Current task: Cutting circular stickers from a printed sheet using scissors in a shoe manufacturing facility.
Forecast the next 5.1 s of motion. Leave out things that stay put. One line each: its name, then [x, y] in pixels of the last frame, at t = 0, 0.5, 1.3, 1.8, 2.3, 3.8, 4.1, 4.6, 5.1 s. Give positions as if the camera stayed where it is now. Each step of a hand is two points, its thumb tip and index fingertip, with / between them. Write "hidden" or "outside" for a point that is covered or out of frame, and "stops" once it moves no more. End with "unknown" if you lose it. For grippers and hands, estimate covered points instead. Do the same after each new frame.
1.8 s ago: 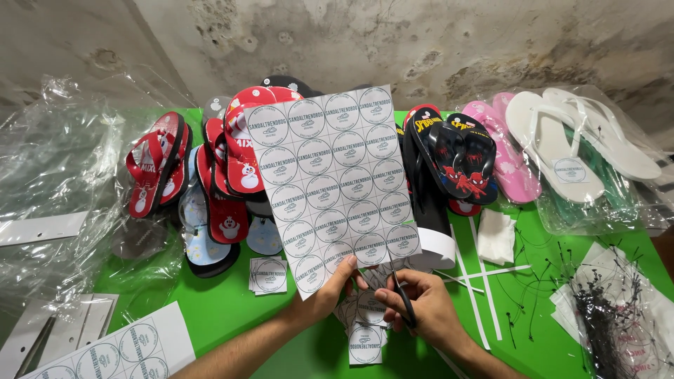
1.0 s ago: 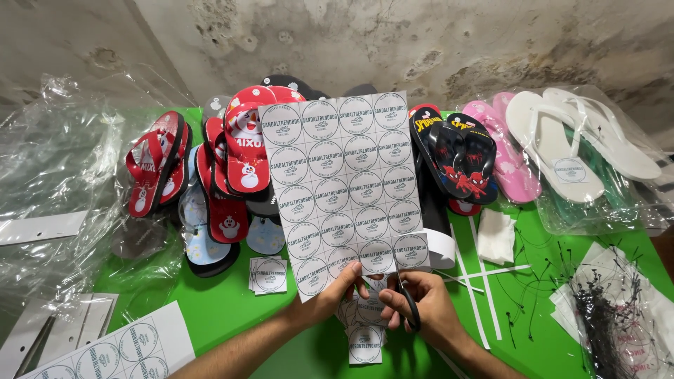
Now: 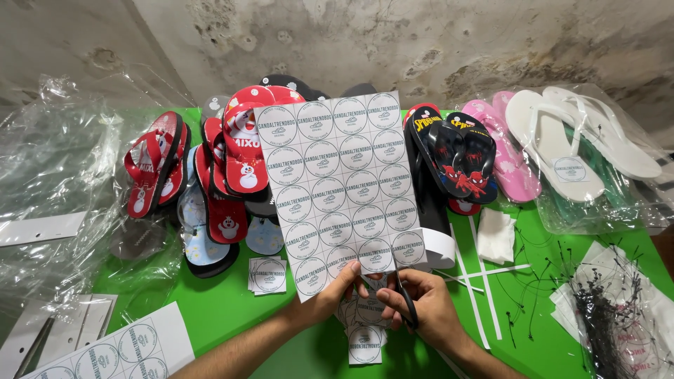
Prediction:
left hand: [358, 263]/[373, 284] [356, 263]/[373, 281] [357, 268]/[378, 283] [360, 271]/[364, 299] [358, 270]/[379, 284] [358, 270]/[371, 292] [360, 271]/[358, 303] stops
right hand: [377, 292]/[389, 296] [377, 294]/[389, 297] [377, 295]/[387, 296] [378, 295]/[382, 292] stops

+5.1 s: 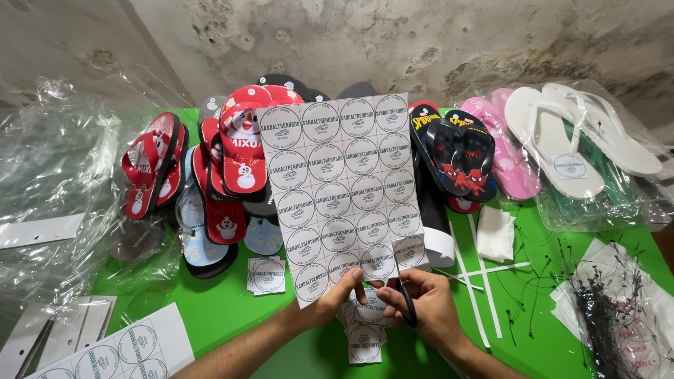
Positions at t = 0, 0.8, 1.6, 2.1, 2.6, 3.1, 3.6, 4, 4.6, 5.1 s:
printed sticker sheet: [340, 195] [321, 189] [312, 186] [322, 193] [329, 196] stops
black-handled scissors: [404, 295] [392, 300] [387, 309] [387, 306] stops
left hand: [360, 271]/[358, 303] [349, 265]/[373, 278] [344, 259]/[351, 284] [344, 260]/[345, 288] [360, 265]/[346, 298] [365, 270]/[352, 301] stops
right hand: [378, 293]/[379, 289] [370, 309]/[378, 313] [364, 320]/[372, 316] [366, 317]/[371, 312] stops

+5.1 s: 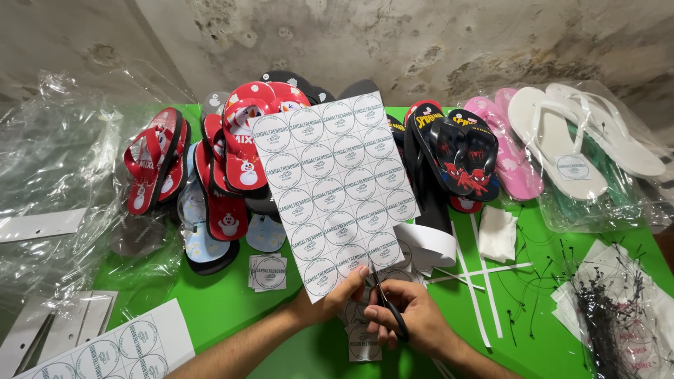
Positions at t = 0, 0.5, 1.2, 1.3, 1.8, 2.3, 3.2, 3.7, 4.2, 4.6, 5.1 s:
printed sticker sheet: [334, 192] [333, 191] [334, 191] [334, 192] [350, 182] [349, 178] stops
black-handled scissors: [384, 301] [385, 301] [385, 300] [385, 300] [402, 286] stops
left hand: [368, 269]/[356, 298] [367, 269]/[355, 298] [368, 269]/[355, 299] [368, 269]/[355, 298] [344, 265]/[366, 259] [354, 251]/[358, 250] [358, 258]/[362, 257] stops
right hand: [364, 310]/[373, 309] [364, 310]/[375, 310] [364, 309]/[377, 311] [365, 308]/[378, 311] [378, 291]/[389, 296] stops

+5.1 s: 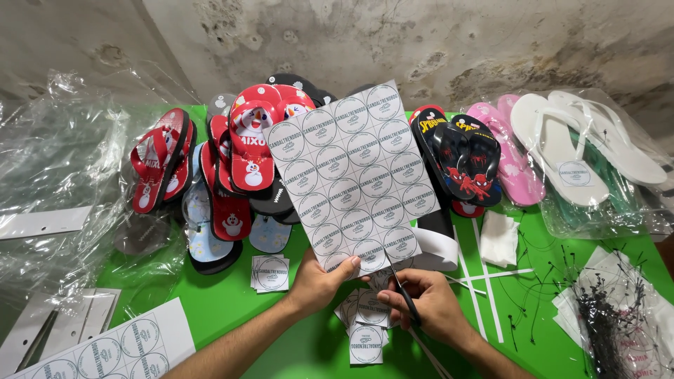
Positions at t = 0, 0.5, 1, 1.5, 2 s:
left hand: [358, 258]/[362, 260] [359, 258]/[363, 265] [361, 260]/[358, 270] [366, 266]/[366, 268] [365, 265]/[361, 275]

